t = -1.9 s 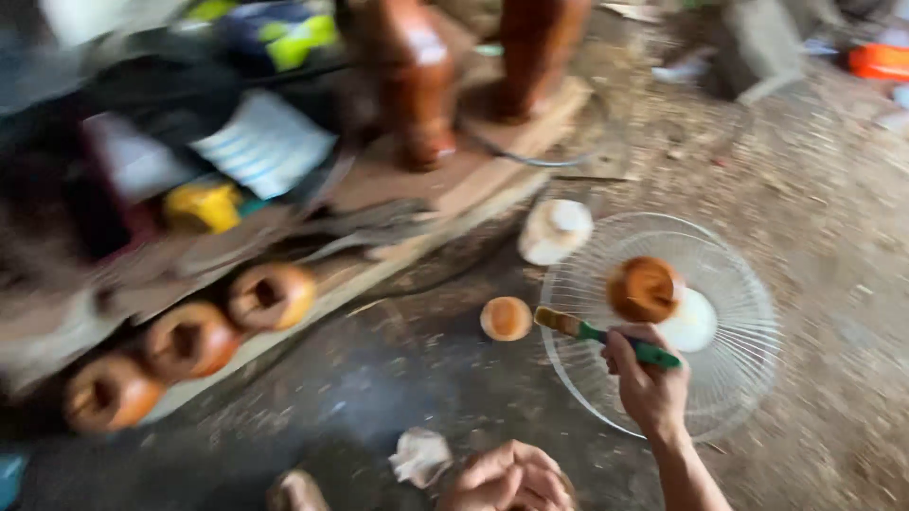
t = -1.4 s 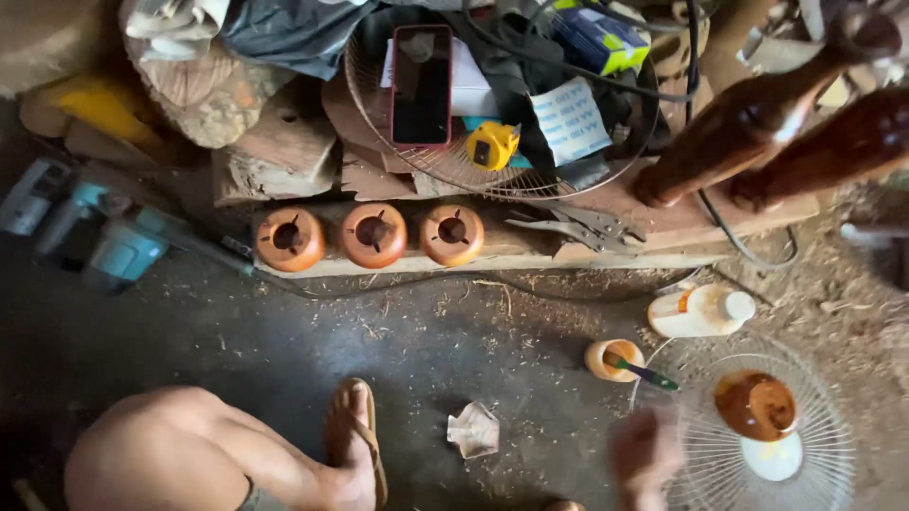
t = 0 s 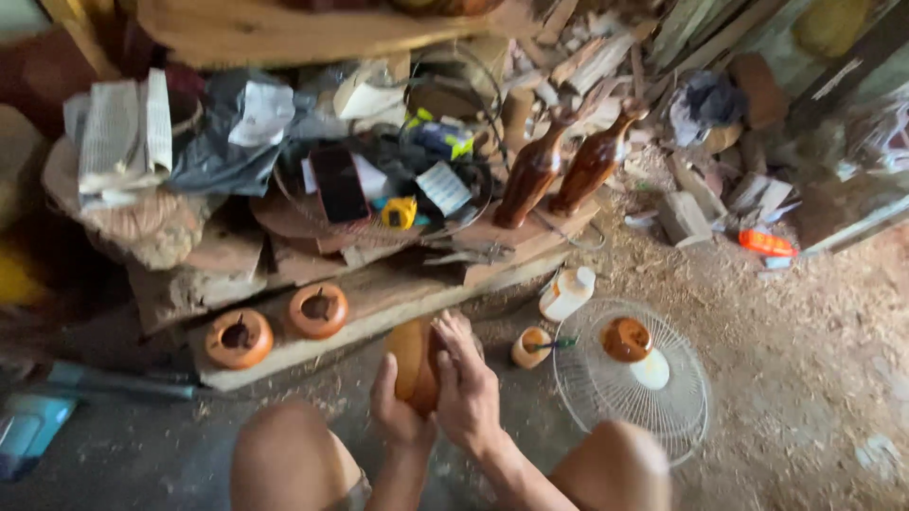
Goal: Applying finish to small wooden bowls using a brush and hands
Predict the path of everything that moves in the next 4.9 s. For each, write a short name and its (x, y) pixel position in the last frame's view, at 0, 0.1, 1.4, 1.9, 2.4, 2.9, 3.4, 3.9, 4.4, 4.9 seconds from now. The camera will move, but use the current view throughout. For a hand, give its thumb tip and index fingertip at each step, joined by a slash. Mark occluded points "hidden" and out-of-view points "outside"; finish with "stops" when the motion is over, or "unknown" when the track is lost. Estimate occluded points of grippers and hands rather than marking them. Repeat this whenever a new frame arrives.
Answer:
round notched wooden bowl: (415, 363) (399, 363) (355, 383) (386, 378) (414, 374) (407, 366) (423, 371) (428, 370) (442, 379) (440, 361)
piece of sandpaper: (442, 345) (426, 374) (421, 365) (442, 358) (464, 350) (447, 377) (441, 367) (448, 387) (443, 321) (417, 369)
left hand: (382, 361)/(404, 346) (368, 363)/(393, 351) (418, 468)/(453, 449) unknown
right hand: (444, 370)/(436, 336) (419, 398)/(410, 367) (382, 395)/(382, 361) unknown

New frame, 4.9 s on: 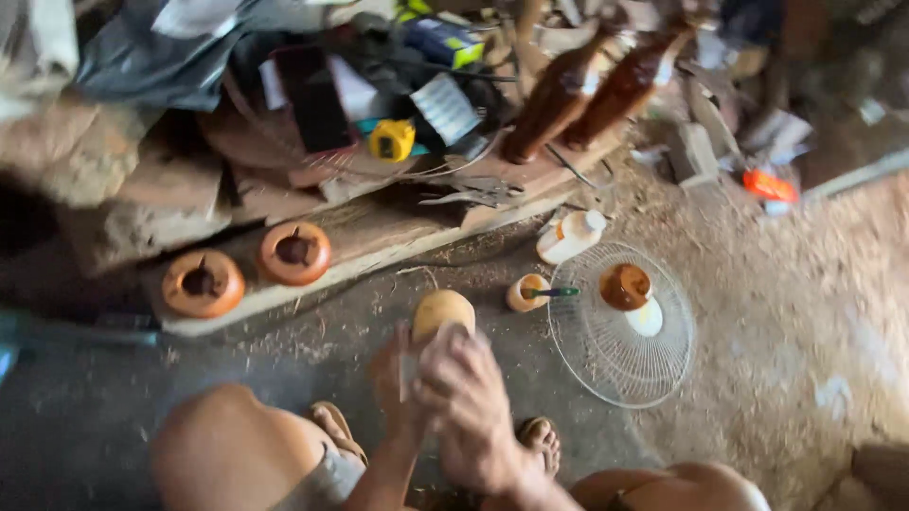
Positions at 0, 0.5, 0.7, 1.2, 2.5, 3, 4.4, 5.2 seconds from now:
round notched wooden bowl: (442, 324) (442, 373) (450, 362) (439, 343) (416, 340) (418, 350) (484, 403) (529, 406)
piece of sandpaper: (430, 358) (458, 304) (455, 299) (478, 320) (511, 345) (431, 294) (547, 384) (615, 350)
left hand: (405, 356)/(419, 352) (410, 362)/(419, 350) (398, 355)/(427, 362) (387, 328)/(422, 315) (343, 336)/(394, 302) (362, 331)/(414, 309) (469, 445)/(483, 379) (491, 418)/(506, 401)
right hand: (437, 378)/(426, 370) (438, 349)/(440, 352) (476, 300)/(439, 298) (499, 345)/(478, 333) (509, 343)/(496, 316) (463, 319)/(438, 290) (572, 405)/(545, 375) (594, 406)/(581, 387)

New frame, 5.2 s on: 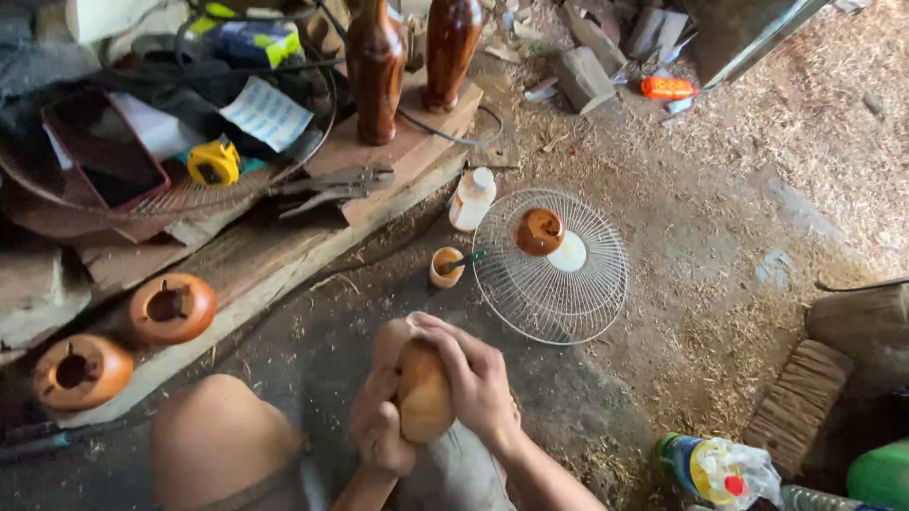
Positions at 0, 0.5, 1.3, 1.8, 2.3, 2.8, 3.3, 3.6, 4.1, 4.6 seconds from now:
round notched wooden bowl: (425, 389) (402, 377) (425, 379) (408, 395) (409, 372) (410, 384) (417, 373) (411, 370) (415, 369) (413, 383)
piece of sandpaper: (416, 324) (389, 408) (432, 310) (410, 391) (391, 311) (403, 335) (410, 382) (416, 370) (395, 315) (396, 377)
left hand: (380, 415)/(404, 390) (422, 426)/(395, 392) (388, 384)/(416, 362) (384, 372)/(393, 374) (373, 366)/(397, 384) (384, 365)/(392, 389) (392, 376)/(392, 351) (376, 379)/(380, 346) (375, 364)/(398, 364) (391, 379)/(398, 368)
right hand: (391, 390)/(394, 370) (450, 414)/(377, 395) (456, 333)/(467, 324) (369, 422)/(373, 414) (401, 351)/(382, 340) (390, 379)/(393, 382) (390, 429)/(390, 408) (403, 394)/(404, 376) (416, 354)/(393, 339) (415, 402)/(409, 364)

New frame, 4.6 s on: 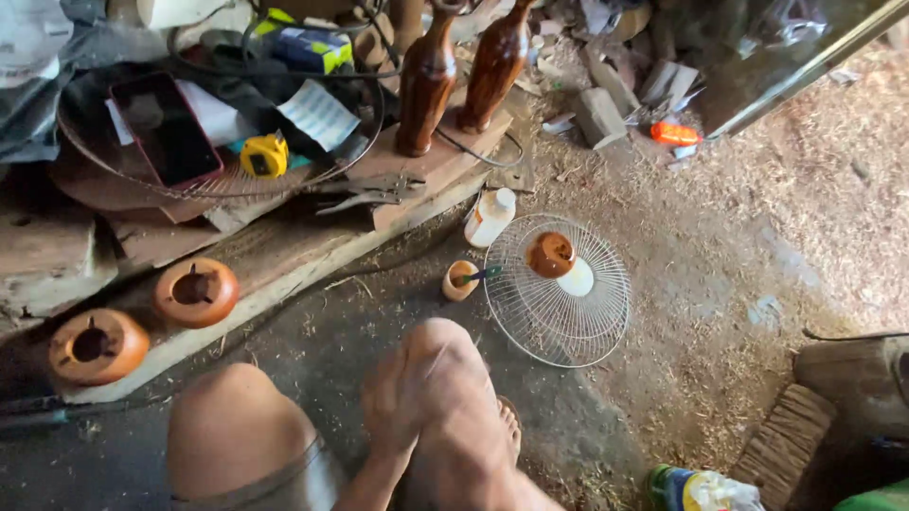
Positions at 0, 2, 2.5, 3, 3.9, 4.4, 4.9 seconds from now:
round notched wooden bowl: (429, 383) (431, 386) (433, 362) (418, 375) (434, 377) (453, 349) (433, 337)
piece of sandpaper: (433, 369) (446, 321) (453, 305) (448, 339) (435, 376) (450, 296) (432, 341)
left hand: (408, 377)/(414, 368) (411, 358)/(432, 344) (405, 354)/(423, 341) (407, 370)/(399, 373) (403, 358)/(417, 366) (428, 344)/(450, 327) (407, 343)/(405, 357)
right hand: (452, 394)/(445, 358) (435, 384)/(436, 349) (458, 340)/(462, 308) (472, 380)/(423, 344) (447, 407)/(432, 385) (469, 295)/(451, 293) (445, 371)/(441, 337)

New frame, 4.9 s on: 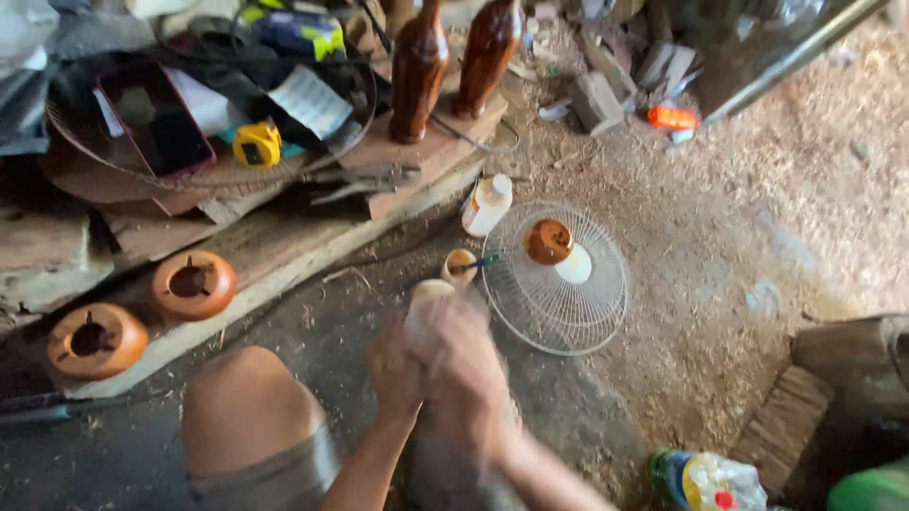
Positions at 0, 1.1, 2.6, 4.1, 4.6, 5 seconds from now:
round notched wooden bowl: (430, 319) (478, 353) (382, 364) (371, 337) (374, 353) (357, 341)
piece of sandpaper: (429, 321) (495, 302) (381, 303) (372, 390) (384, 297) (377, 282)
left hand: (404, 326)/(402, 339) (466, 342)/(448, 298) (364, 330)/(382, 276) (338, 328)/(357, 311) (367, 320)/(387, 293) (349, 305)/(361, 305)
right hand: (442, 350)/(438, 317) (520, 328)/(494, 313) (405, 326)/(379, 308) (388, 414)/(372, 407) (399, 321)/(376, 303) (355, 312)/(334, 299)

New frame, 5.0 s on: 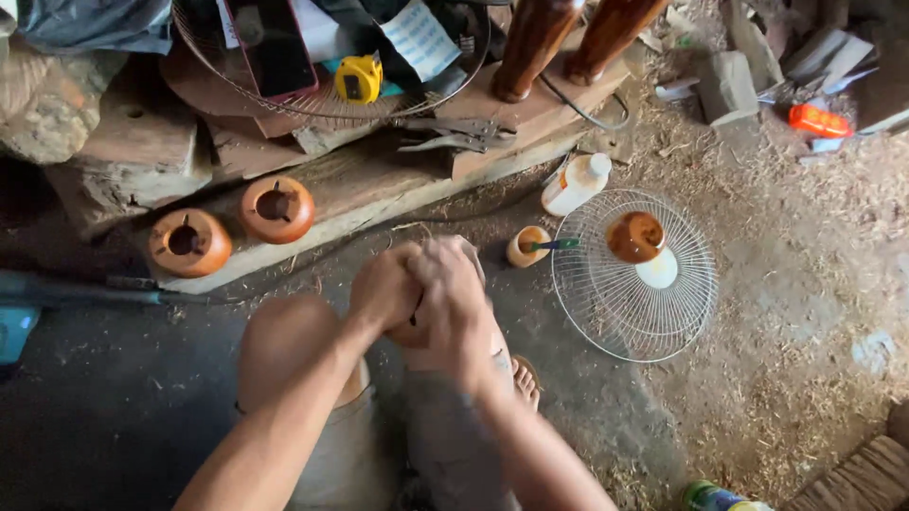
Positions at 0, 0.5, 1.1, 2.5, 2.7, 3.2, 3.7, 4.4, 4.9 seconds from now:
round notched wooden bowl: (418, 309) (436, 294) (429, 310) (447, 313) (451, 297) (430, 319) (435, 344) (448, 310) (450, 321)
piece of sandpaper: (454, 257) (430, 335) (444, 257) (459, 254) (433, 344) (463, 277) (457, 299) (457, 333) (486, 272)
left hand: (417, 271)/(428, 274) (411, 270)/(426, 275) (418, 288)/(451, 245) (433, 288)/(450, 286) (427, 279)/(439, 274) (439, 291)/(455, 278) (454, 296)/(451, 295) (439, 286)/(471, 285) (452, 287)/(461, 282)
right hand: (428, 284)/(408, 266) (407, 371)/(393, 357) (464, 278)/(434, 267) (452, 322)/(439, 286) (431, 381)/(424, 350) (445, 328)/(434, 294) (452, 353)/(425, 328) (443, 345)/(445, 309) (436, 331)/(437, 289)

